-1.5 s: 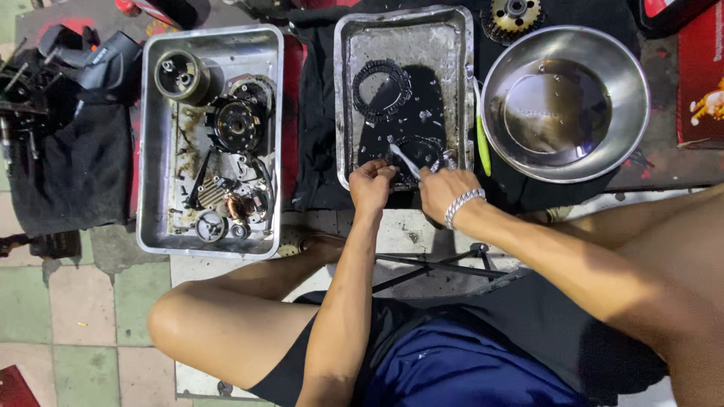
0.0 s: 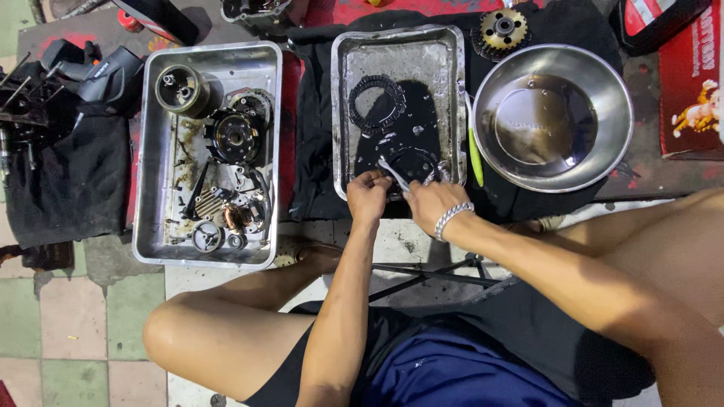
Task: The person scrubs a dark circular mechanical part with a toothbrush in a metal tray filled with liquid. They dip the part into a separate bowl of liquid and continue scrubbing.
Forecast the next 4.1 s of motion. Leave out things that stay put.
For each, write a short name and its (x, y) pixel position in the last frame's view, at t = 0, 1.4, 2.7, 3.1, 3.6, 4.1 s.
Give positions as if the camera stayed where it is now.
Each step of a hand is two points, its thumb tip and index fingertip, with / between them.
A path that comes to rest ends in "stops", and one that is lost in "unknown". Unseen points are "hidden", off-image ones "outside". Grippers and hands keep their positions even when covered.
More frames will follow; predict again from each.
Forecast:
grey and white toothbrush: (404, 184) (422, 173) (407, 183) (413, 170) (411, 175) (411, 177)

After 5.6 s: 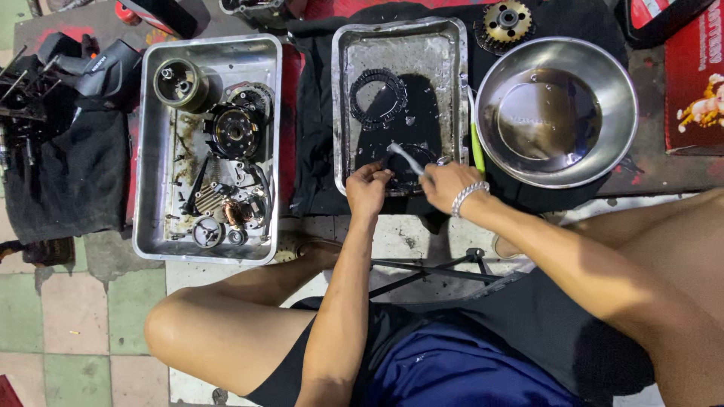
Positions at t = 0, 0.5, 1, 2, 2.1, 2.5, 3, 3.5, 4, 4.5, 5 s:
left hand: (387, 170)/(383, 164) (385, 173)/(378, 164) (388, 174)/(376, 161) (389, 174)/(367, 155) (388, 175)/(367, 155) (389, 174)/(368, 155) (389, 175)/(373, 157) stops

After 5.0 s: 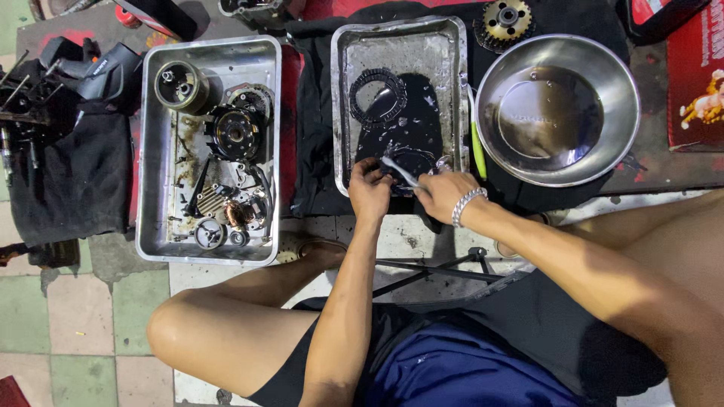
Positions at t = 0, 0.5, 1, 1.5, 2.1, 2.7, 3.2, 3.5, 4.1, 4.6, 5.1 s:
grey and white toothbrush: (413, 181) (428, 166) (410, 174) (410, 181) (407, 190) (451, 140) (433, 98) (421, 100) (433, 90) (431, 90) (444, 85)
dark clutch plate ring: (408, 171) (409, 169) (402, 166) (403, 165) (407, 162) (396, 145) (384, 119) (383, 141) (389, 139) (389, 140) (389, 130)
left hand: (389, 174)/(377, 159) (389, 172)/(368, 160) (393, 179)/(379, 159) (393, 178)/(382, 160) (391, 184)/(390, 165) (377, 171)/(369, 144) (364, 162)/(349, 128) (352, 154)/(350, 146) (359, 159)/(360, 155) (358, 163)/(358, 156) (355, 142)/(353, 130)
right hand: (418, 187)/(424, 186) (428, 176)/(438, 178) (415, 187)/(426, 188) (414, 192)/(425, 196) (413, 201)/(422, 204) (450, 168)/(461, 175) (422, 125)/(420, 136) (417, 128)/(413, 141) (420, 125)/(420, 125) (425, 119)/(418, 123) (436, 109)/(431, 119)

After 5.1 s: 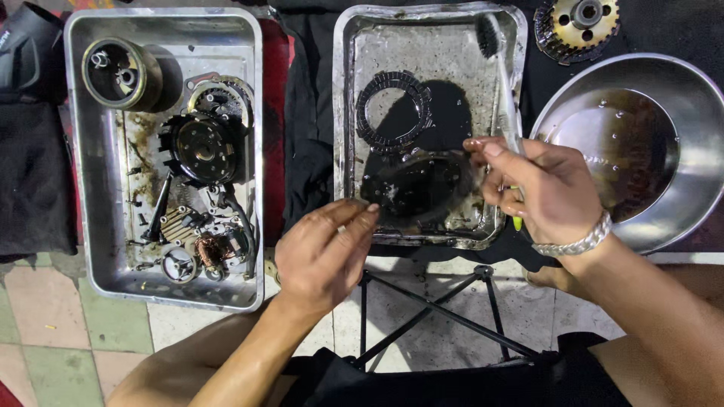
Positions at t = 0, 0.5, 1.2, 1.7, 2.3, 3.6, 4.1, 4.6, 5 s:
grey and white toothbrush: (508, 115) (511, 126) (509, 124) (508, 122) (424, 170) (409, 217) (415, 195) (415, 208) (424, 184)
dark clutch plate ring: (421, 189) (414, 184) (414, 185) (416, 187) (400, 177) (402, 177) (402, 181) stops
left hand: (372, 219)/(371, 206) (363, 216)/(356, 221) (361, 228)/(359, 225) (369, 232)/(370, 222) (361, 199)/(361, 189) (365, 193)/(367, 188) stops
right hand: (491, 153)/(478, 161) (486, 181)/(475, 176) (485, 179)/(473, 174) (486, 178)/(474, 175) (445, 191)/(444, 179) (426, 226)/(424, 218) (428, 219)/(429, 216) (429, 224)/(434, 222) (433, 207)/(437, 202)

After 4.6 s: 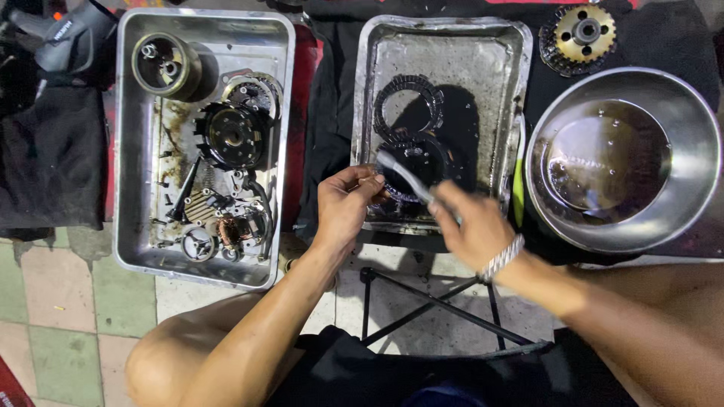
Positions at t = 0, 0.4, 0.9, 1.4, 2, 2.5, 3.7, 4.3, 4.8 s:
grey and white toothbrush: (420, 189) (428, 167) (429, 167) (424, 176) (420, 178) (424, 175) (435, 165) (427, 176) (435, 172)
dark clutch plate ring: (412, 168) (407, 167) (409, 167) (398, 173) (389, 176) (387, 171) stops
right hand: (432, 203)/(436, 202) (436, 188)/(440, 185) (438, 189)/(441, 184) (435, 195)/(437, 186) (432, 197)/(434, 187) (436, 188)/(436, 176) (443, 181)/(445, 173) (438, 187)/(442, 179) (446, 186)/(449, 177)

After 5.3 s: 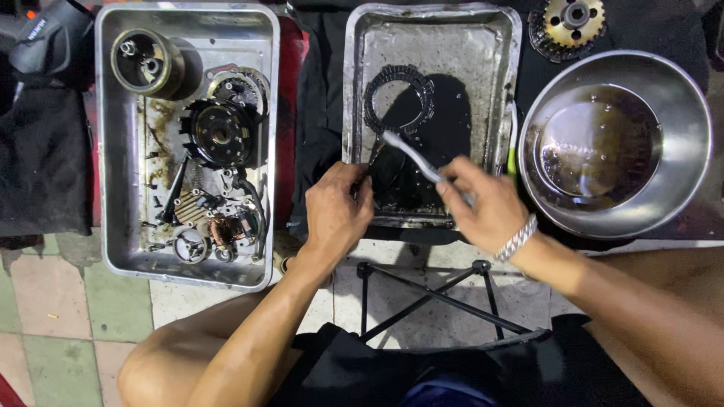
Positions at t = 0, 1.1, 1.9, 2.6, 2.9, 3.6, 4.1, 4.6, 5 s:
grey and white toothbrush: (430, 171) (427, 166) (419, 193) (417, 193) (415, 192) (416, 190) (424, 191) (431, 190) (432, 200)
dark clutch plate ring: (386, 165) (410, 162) (400, 146) (387, 130) (391, 135) (406, 148) (369, 139) (370, 136) (375, 138)
left hand: (368, 179)/(367, 168) (369, 172)/(371, 164) (357, 164)/(362, 155) (356, 162)/(359, 155) (363, 164)/(368, 158) (367, 168)/(373, 162) (361, 170)/(360, 170) stops
right hand: (444, 187)/(447, 184) (439, 186)/(441, 187) (432, 206)/(430, 196) (431, 212)/(435, 203) (429, 210)/(430, 200) (430, 207)/(429, 195) (437, 207)/(441, 200) (446, 206)/(448, 205) (450, 207)/(449, 197)

